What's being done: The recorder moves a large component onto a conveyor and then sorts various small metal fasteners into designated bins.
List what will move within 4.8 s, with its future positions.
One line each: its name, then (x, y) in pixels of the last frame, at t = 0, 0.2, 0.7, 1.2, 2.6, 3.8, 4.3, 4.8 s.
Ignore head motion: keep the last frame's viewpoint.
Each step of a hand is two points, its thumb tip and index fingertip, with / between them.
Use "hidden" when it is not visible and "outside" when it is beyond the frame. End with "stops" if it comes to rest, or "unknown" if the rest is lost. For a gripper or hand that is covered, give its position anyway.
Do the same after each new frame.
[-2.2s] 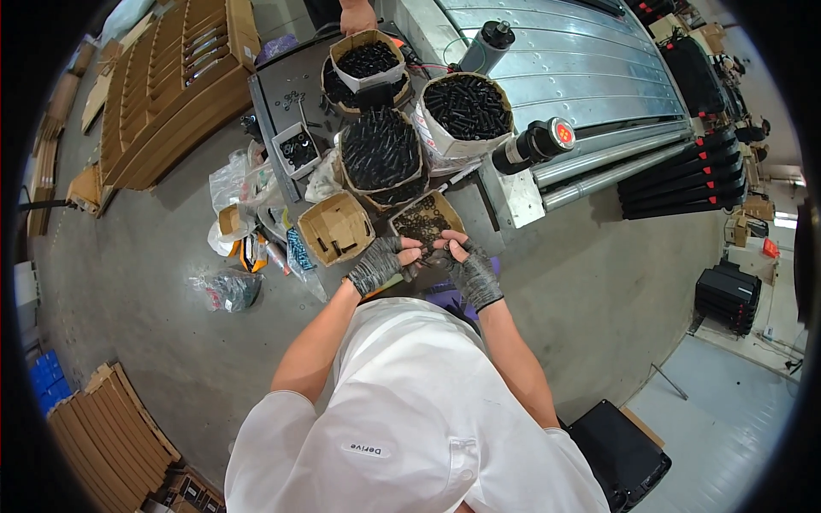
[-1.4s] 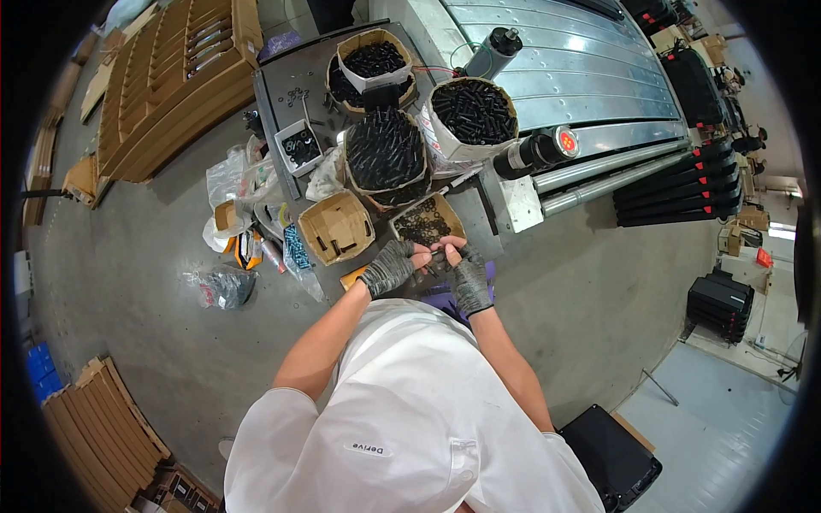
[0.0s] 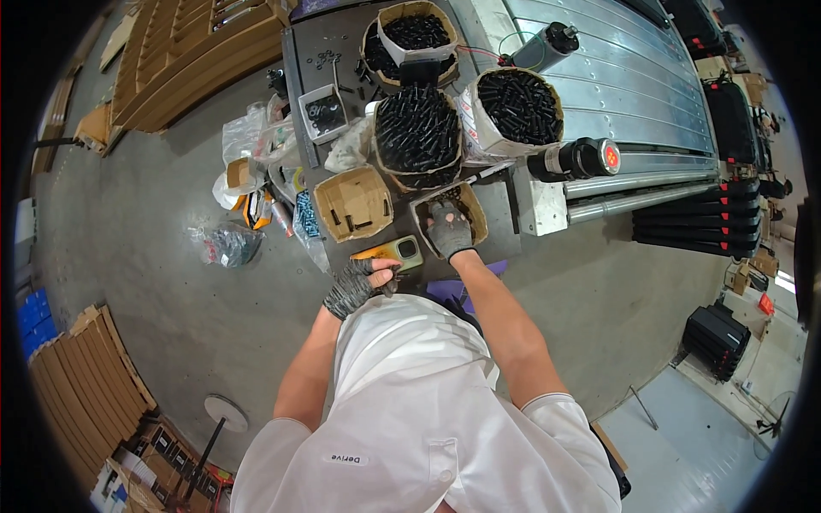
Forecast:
black bolts: (391, 272) (393, 270) (421, 232) (438, 235) (455, 234) (437, 239) (428, 236) (430, 230)
left hand: (390, 273)/(398, 267) (391, 273)/(399, 266) (418, 232)/(422, 223) (435, 232)/(440, 221) (448, 244)/(453, 241) (440, 246)/(449, 232) (429, 244)/(435, 226) (426, 238)/(425, 224)
right hand: (431, 220)/(435, 214) (435, 221)/(438, 215) (462, 224)/(459, 220) (461, 243)/(455, 244) (467, 236)/(462, 229) (448, 243)/(449, 236) (444, 238)/(444, 230) (443, 235)/(444, 227)

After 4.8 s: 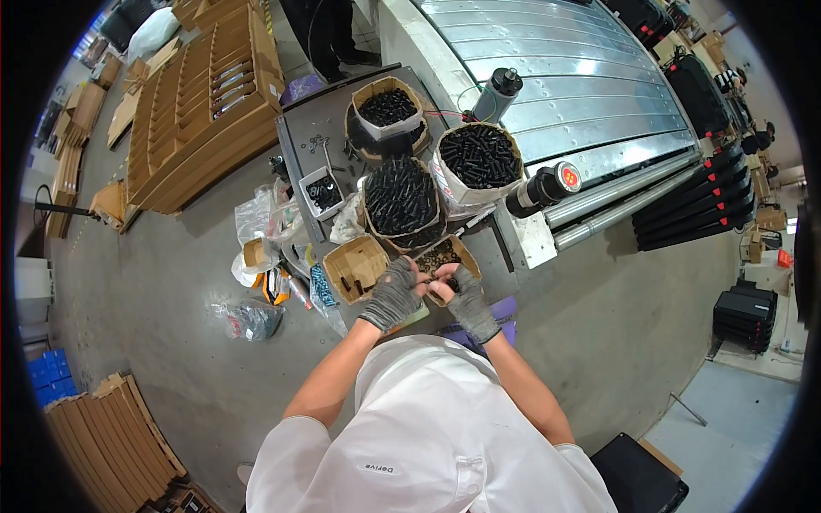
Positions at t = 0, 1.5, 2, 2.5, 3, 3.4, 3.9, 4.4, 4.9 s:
black bolts: (427, 281) (378, 164) hidden hidden hidden hidden hidden hidden hidden
black bolts: (359, 286) (359, 286) (359, 286) hidden hidden hidden hidden (358, 260) (428, 289)
left hand: (425, 288)/(423, 276) (375, 167)/(377, 163) (375, 178)/(376, 170) (360, 286)/(357, 277) (371, 273)/(371, 264) (366, 267)/(367, 260) (365, 272)/(361, 268) (357, 266)/(357, 256) (429, 293)/(432, 285)
right hand: (438, 283)/(439, 276) (460, 302)/(456, 298) (456, 301)/(452, 298) (463, 291)/(458, 284) (466, 296)/(462, 289) (468, 296)/(464, 289) (470, 296)/(465, 289) (472, 292)/(458, 275) (464, 290)/(455, 280)

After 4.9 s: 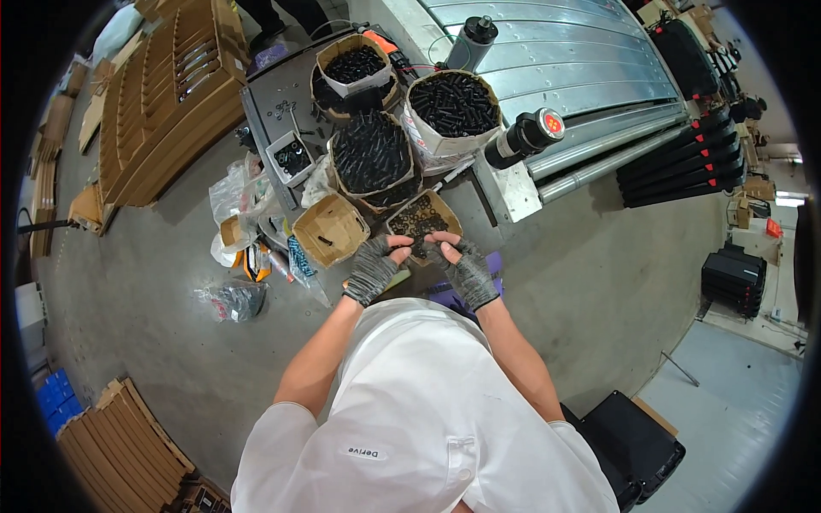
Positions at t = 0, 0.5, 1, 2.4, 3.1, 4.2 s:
black bolts: (405, 248) (426, 248) (419, 243) (408, 262) (382, 273) (386, 273)
left hand: (407, 252)/(410, 244) (425, 251)/(420, 241) (418, 243)/(413, 238) (411, 265)/(413, 261) (381, 276)/(387, 272) (384, 272)/(391, 271)
right hand: (445, 246)/(434, 237) (443, 238)/(439, 235) (441, 243)/(433, 236) (417, 274)/(420, 266) (415, 240)/(420, 230) (428, 231)/(426, 226)

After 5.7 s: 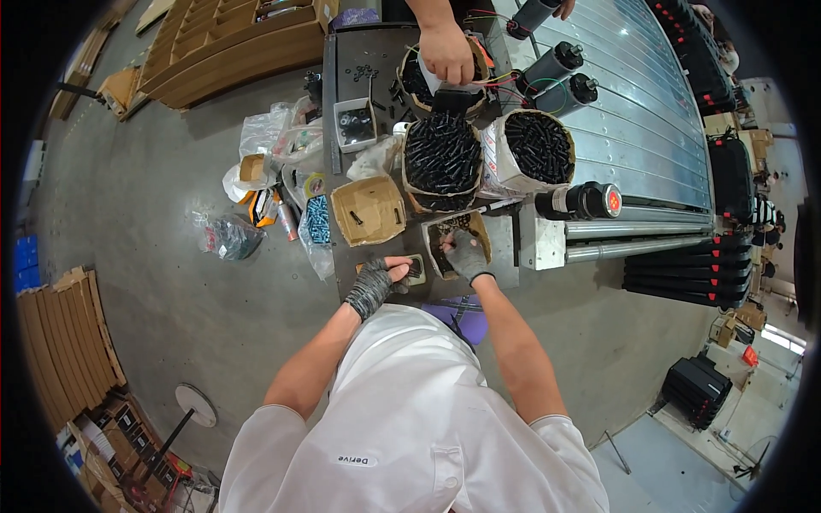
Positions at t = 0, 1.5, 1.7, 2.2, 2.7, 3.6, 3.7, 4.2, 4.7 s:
black bolts: (409, 271) (461, 261) (462, 261) (460, 259) (445, 237) (455, 131) hidden hidden hidden
left hand: (406, 268)/(409, 264) (456, 269)/(454, 261) (458, 265)/(456, 258) (454, 262)/(455, 255) (446, 243)/(450, 231) (354, 222)/(362, 212) (361, 224)/(367, 217) (389, 209)/(383, 209) (368, 201)/(362, 196)
right hand: (449, 246)/(450, 241) (476, 256)/(470, 249) (474, 259)/(474, 250) (471, 264)/(469, 255) (460, 236)/(457, 227) (459, 133)/(459, 129) (458, 142)/(458, 135) (468, 271)/(469, 269) (457, 275)/(458, 271)

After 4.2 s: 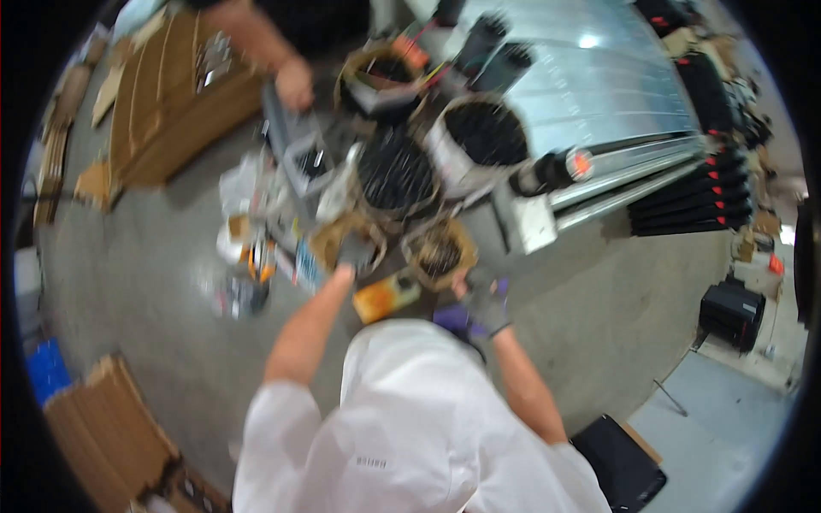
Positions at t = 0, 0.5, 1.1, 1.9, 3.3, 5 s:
black bolts: hidden hidden hidden (364, 259) (440, 278) (399, 298)
left hand: (371, 243)/(367, 243) (354, 238)/(347, 234) (372, 251)/(368, 245) (374, 261)/(375, 260) (435, 280)/(439, 269) (392, 299)/(398, 290)
right hand: (457, 283)/(458, 280) (447, 290)/(448, 286) (442, 270)/(441, 261) (437, 257)/(438, 251) (456, 282)/(453, 276) (436, 263)/(431, 254)

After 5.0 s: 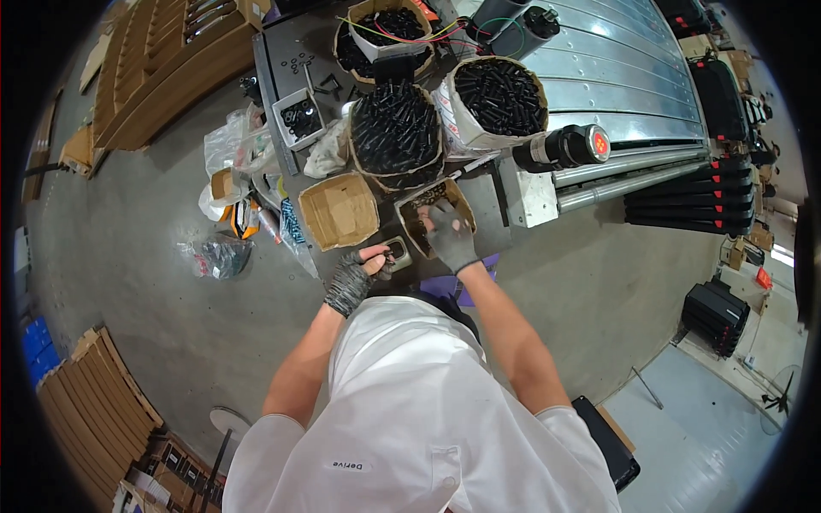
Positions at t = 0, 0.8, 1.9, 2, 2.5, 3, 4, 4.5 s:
black bolts: (387, 258) (382, 257) (397, 225) (403, 223) (422, 228) (431, 226) (419, 223) (399, 203)
left hand: (380, 259)/(386, 249) (375, 260)/(381, 250) (389, 232)/(391, 221) (397, 228)/(399, 217) (413, 231)/(415, 220) (424, 234)/(427, 224) (420, 230)/(421, 206) (401, 213)/(404, 197)
right hand: (430, 221)/(424, 211) (424, 220)/(427, 216) (431, 226)/(428, 227) (433, 230)/(430, 232) (437, 233)/(436, 232) (447, 218)/(445, 210) (432, 227)/(432, 217) (411, 204)/(407, 195)

